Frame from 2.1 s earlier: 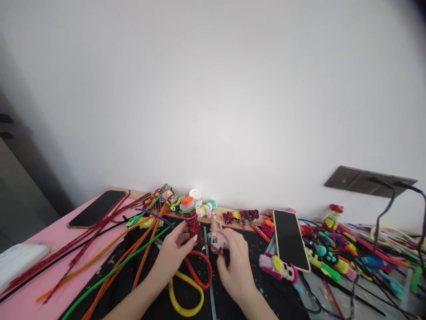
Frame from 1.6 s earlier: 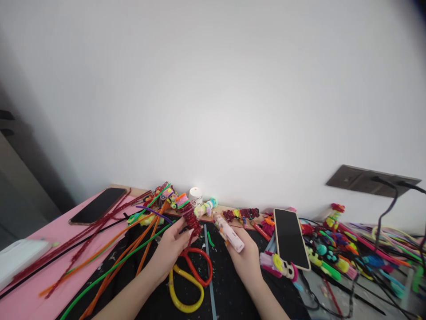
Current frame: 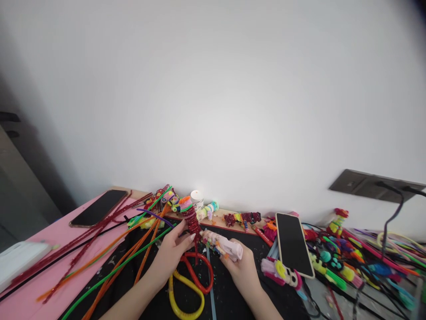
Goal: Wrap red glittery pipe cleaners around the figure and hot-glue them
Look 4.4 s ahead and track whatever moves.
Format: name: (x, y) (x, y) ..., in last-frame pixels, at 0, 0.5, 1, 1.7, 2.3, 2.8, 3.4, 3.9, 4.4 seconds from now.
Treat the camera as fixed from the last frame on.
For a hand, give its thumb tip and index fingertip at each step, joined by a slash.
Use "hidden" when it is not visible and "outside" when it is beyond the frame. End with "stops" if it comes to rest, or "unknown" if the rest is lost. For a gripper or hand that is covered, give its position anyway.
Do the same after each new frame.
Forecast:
pipe cleaner figure wrapped in glittery red: (190, 219) (191, 219) (193, 220) (205, 230) (209, 239) stops
left hand: (195, 233)/(195, 215) (195, 232)/(193, 214) (198, 235)/(195, 214) (205, 249)/(205, 222) (206, 257)/(211, 235) (205, 254)/(211, 234) (206, 259)/(212, 234) (205, 258)/(210, 233) (207, 259)/(211, 229)
right hand: (223, 253)/(226, 256) (225, 251)/(225, 251) (227, 257)/(224, 232) (226, 250)/(228, 265) (226, 248)/(227, 266) (221, 251)/(220, 265) (220, 251)/(221, 267) stops

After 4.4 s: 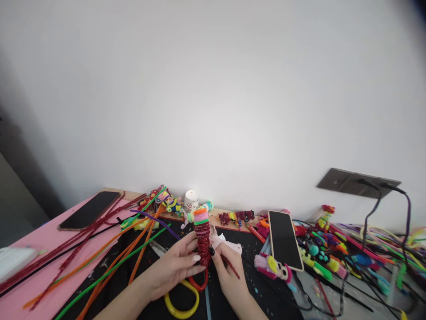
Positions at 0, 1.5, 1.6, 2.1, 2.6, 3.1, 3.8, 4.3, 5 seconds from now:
pipe cleaner figure wrapped in glittery red: (203, 237) (203, 238) (203, 238) (204, 237) (202, 234) (192, 224) (184, 218) stops
left hand: (201, 257)/(206, 228) (205, 260)/(207, 229) (205, 260)/(207, 229) (204, 256)/(205, 229) (202, 254)/(198, 224) (194, 237)/(188, 216) (189, 232)/(182, 212) (188, 230)/(180, 211) (189, 230)/(178, 210)
right hand: (214, 249)/(214, 266) (211, 255)/(215, 270) (211, 254)/(214, 270) (214, 252)/(218, 269) (212, 257)/(213, 272) (226, 251)/(220, 231) (222, 249)/(219, 245) (217, 255)/(216, 255) (217, 255)/(217, 257)

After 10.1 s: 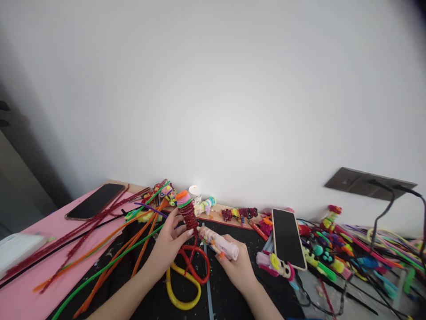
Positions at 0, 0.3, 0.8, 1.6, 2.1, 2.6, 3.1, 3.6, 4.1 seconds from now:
pale pink hot glue gun: (220, 243) (222, 242) (221, 241) (221, 241) (221, 241) (222, 240) (224, 238) (224, 238) (222, 231)
right hand: (218, 252)/(217, 253) (219, 251)/(219, 253) (219, 252)/(218, 252) (219, 252)/(218, 252) (219, 251)/(217, 249) (220, 251)/(216, 248) (220, 249)/(214, 240) (220, 247)/(215, 243) (228, 243)/(226, 225)

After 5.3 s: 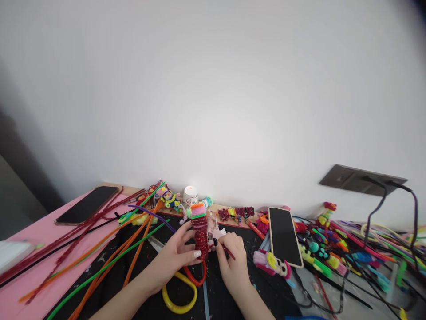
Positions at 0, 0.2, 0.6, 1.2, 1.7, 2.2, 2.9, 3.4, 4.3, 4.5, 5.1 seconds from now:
left hand: (201, 250)/(196, 216) (201, 248)/(196, 216) (199, 243)/(192, 213) (199, 245)/(196, 216) (198, 247)/(200, 221) (199, 248)/(201, 224) (200, 250)/(204, 225) stops
right hand: (220, 243)/(218, 252) (219, 243)/(216, 253) (221, 243)/(217, 253) (217, 244)/(215, 255) (216, 245)/(215, 254) (213, 246)/(210, 253) (212, 247)/(211, 257) stops

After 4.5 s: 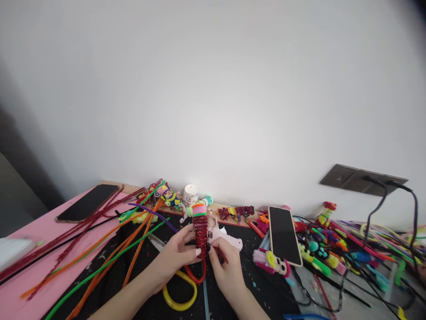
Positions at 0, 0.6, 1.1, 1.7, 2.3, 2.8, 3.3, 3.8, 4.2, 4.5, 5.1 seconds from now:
pipe cleaner figure wrapped in glittery red: (200, 229) (200, 229) (201, 229) (200, 229) (200, 229) (197, 224) (188, 215) (183, 211) stops
left hand: (202, 248)/(204, 225) (202, 249)/(204, 225) (203, 249)/(205, 222) (202, 249)/(198, 215) (202, 248)/(194, 213) (197, 242)/(189, 211) (190, 229)/(185, 206) (186, 226)/(181, 205) stops
right hand: (212, 247)/(210, 257) (212, 247)/(210, 257) (212, 247)/(210, 258) (212, 249)/(210, 258) (211, 250)/(209, 259) (211, 259)/(203, 255) (226, 245)/(222, 228) (216, 245)/(217, 245) (214, 247)/(213, 245) (213, 246)/(211, 237) (213, 245)/(210, 238)

